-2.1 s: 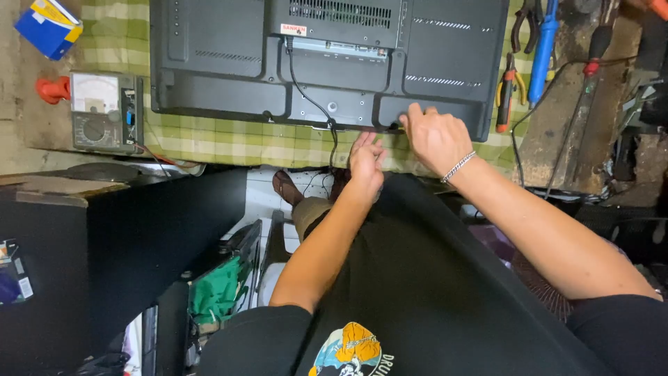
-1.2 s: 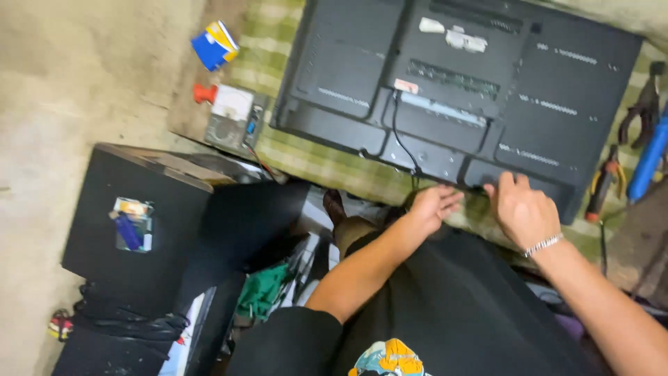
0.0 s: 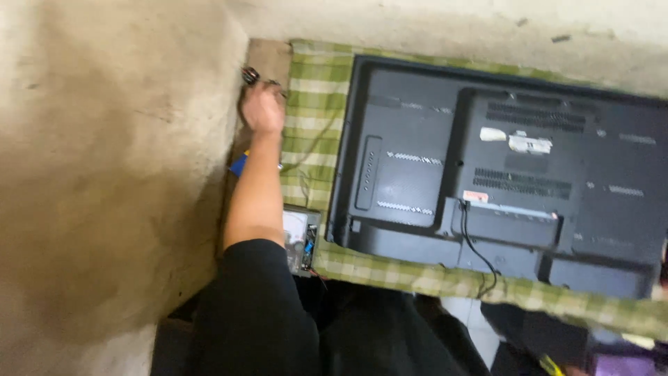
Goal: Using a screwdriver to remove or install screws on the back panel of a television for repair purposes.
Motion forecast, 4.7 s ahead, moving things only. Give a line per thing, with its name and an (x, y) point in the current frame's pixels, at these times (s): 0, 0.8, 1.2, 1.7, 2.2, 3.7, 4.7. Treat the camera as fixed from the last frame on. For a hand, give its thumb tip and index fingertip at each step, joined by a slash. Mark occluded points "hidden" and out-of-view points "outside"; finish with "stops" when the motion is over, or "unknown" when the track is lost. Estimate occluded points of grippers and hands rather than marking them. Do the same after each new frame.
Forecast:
yellow and black screwdriver: (551, 366) (558, 350) (553, 346) outside (596, 372) (528, 309) (525, 299)
small screw: hidden hidden (460, 266) (503, 299) (513, 300) hidden hidden
left hand: (278, 95)/(279, 91) (265, 116)/(266, 120) (455, 260)/(456, 253) (498, 298)/(501, 299) (510, 295)/(514, 297) (477, 292)/(467, 284) (496, 291)/(476, 265)
right hand: (568, 360)/(575, 349) (551, 355)/(574, 354) (559, 355)/(564, 347) outside outside/(601, 367) (533, 313)/(527, 306) (526, 304)/(532, 295)

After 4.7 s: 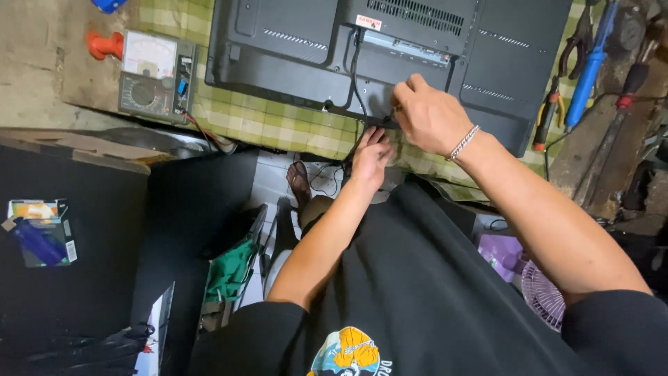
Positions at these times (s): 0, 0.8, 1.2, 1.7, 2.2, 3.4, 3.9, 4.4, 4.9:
right hand: (398, 114)/(405, 104) (399, 116)/(403, 103) (395, 109)/(404, 108) (402, 112)/(408, 108) (397, 110)/(399, 102) (395, 110)/(402, 106) (395, 110)/(410, 104) (398, 133)/(393, 123) (405, 119)/(401, 117)

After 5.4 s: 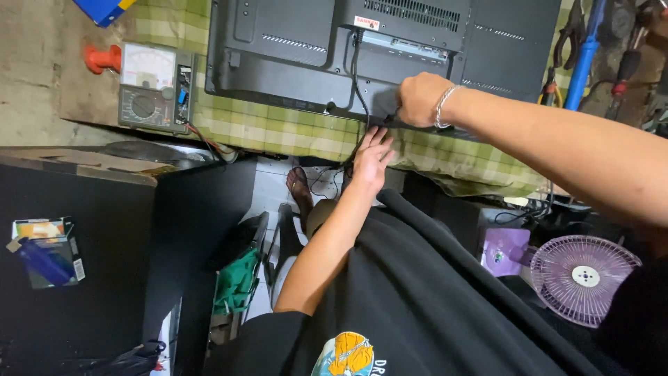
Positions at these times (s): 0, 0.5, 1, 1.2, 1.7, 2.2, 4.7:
black flat-screen television: (381, 57) (381, 57) (401, 16) (406, 10) outside outside (398, 19)
yellow and black screwdriver: (398, 110) (457, 149) (451, 149) (455, 150) (620, 40) (655, 14) hidden
left hand: (386, 147)/(376, 126) (391, 137)/(373, 128) (391, 139)/(369, 126) (392, 139)/(375, 124) (515, 15)/outside outside outside
right hand: (404, 112)/(409, 112) (453, 163)/(449, 140) (448, 139)/(450, 136) (451, 138)/(456, 138) (589, 22)/(608, 20) (619, 3)/outside (444, 185)/(431, 196)

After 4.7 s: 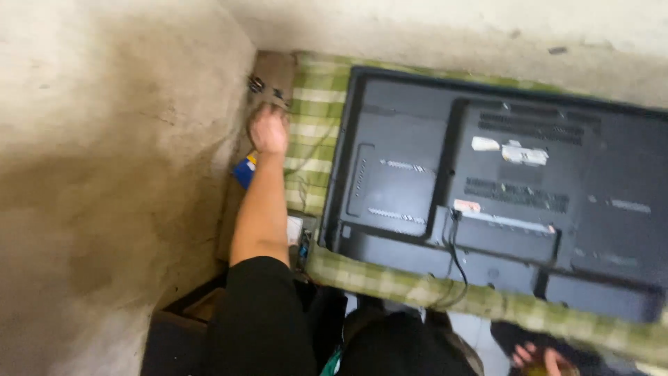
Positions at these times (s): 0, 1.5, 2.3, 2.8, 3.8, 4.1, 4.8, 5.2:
yellow and black screwdriver: hidden (477, 293) (483, 286) (459, 261) (459, 264) (459, 265) hidden hidden
small screw: hidden (434, 238) (451, 252) (432, 247) hidden hidden hidden hidden
left hand: (285, 117)/(283, 115) (429, 233)/(435, 228) (453, 254)/(459, 249) (448, 255)/(456, 252) (462, 263)/(458, 253) (458, 269)/(457, 267) (415, 285)/(423, 242) (409, 278)/(418, 244)
right hand: (556, 351)/(540, 359) (478, 306)/(481, 286) (480, 290)/(484, 279) (468, 275)/(463, 265) (465, 259)/(479, 260) (452, 268)/(474, 274) (461, 268)/(467, 266) (462, 269)/(473, 267)

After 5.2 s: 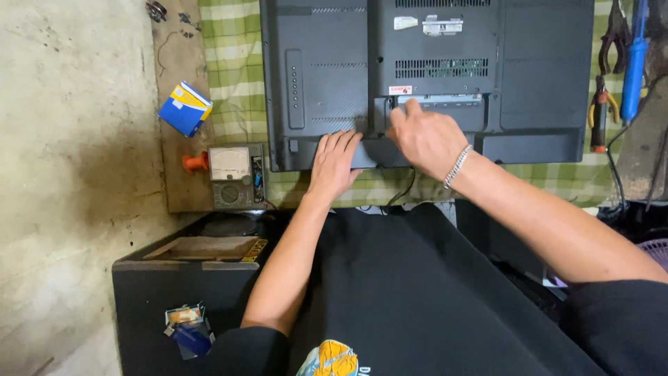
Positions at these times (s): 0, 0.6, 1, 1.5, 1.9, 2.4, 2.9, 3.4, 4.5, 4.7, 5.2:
yellow and black screwdriver: hidden hidden (396, 124) (386, 133) (378, 134) (377, 130) (397, 131) (450, 105) (457, 120) (416, 86) (442, 107)
left hand: (358, 171)/(359, 134) (357, 170)/(358, 132) (355, 170)/(356, 130) (365, 169)/(358, 121) (364, 169)/(356, 122) (363, 170)/(356, 121) (364, 168)/(358, 122) (348, 137)/(340, 123) (187, 8)/(188, 9) (294, 20)/(292, 19) (378, 92)/(382, 96)
right hand: (395, 131)/(405, 125) (404, 144)/(405, 133) (398, 126)/(411, 136) (400, 130)/(408, 143) (390, 148)/(398, 147) (389, 141)/(397, 144) (399, 120)/(402, 136) (445, 117)/(446, 97) (454, 123)/(468, 109) (415, 99)/(421, 79) (448, 124)/(446, 108)

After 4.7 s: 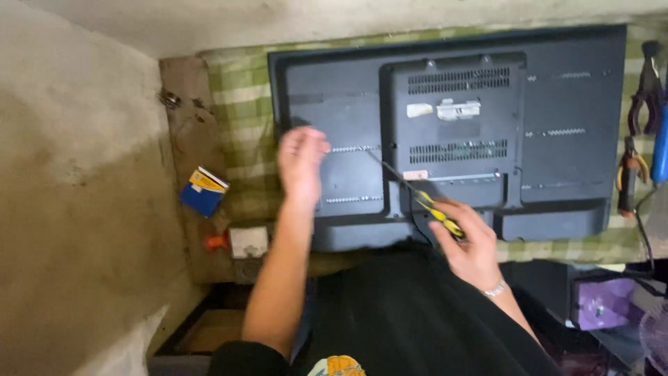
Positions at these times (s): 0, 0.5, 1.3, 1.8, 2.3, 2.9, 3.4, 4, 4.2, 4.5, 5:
yellow and black screwdriver: (435, 213) (462, 235) (664, 153) (634, 40) (613, 20) (473, 26) (590, 113) (629, 250) (638, 262) (636, 230) (603, 205)
small screw: hidden (399, 194) (606, 117) hidden hidden hidden (503, 113) (537, 223) (553, 226) (579, 209) (553, 190)
left hand: (310, 134)/(308, 133) (395, 190)/(400, 191) (562, 133)/(559, 133) (541, 74)/(523, 42) (468, 82)/(423, 53) (407, 97)/(381, 80) (406, 171)/(407, 163) (514, 213)/(515, 206) (528, 213)/(532, 209) (544, 196)/(558, 192) (546, 191)/(549, 178)
right hand: (434, 226)/(440, 207) (468, 252)/(466, 238) (660, 158)/outside (631, 48)/(643, 31) (608, 31)/(616, 12) (477, 34)/(476, 17) (596, 121)/(602, 104) (639, 259)/(648, 250) (644, 270)/(652, 260) (636, 233)/(645, 225) (607, 208)/(613, 202)

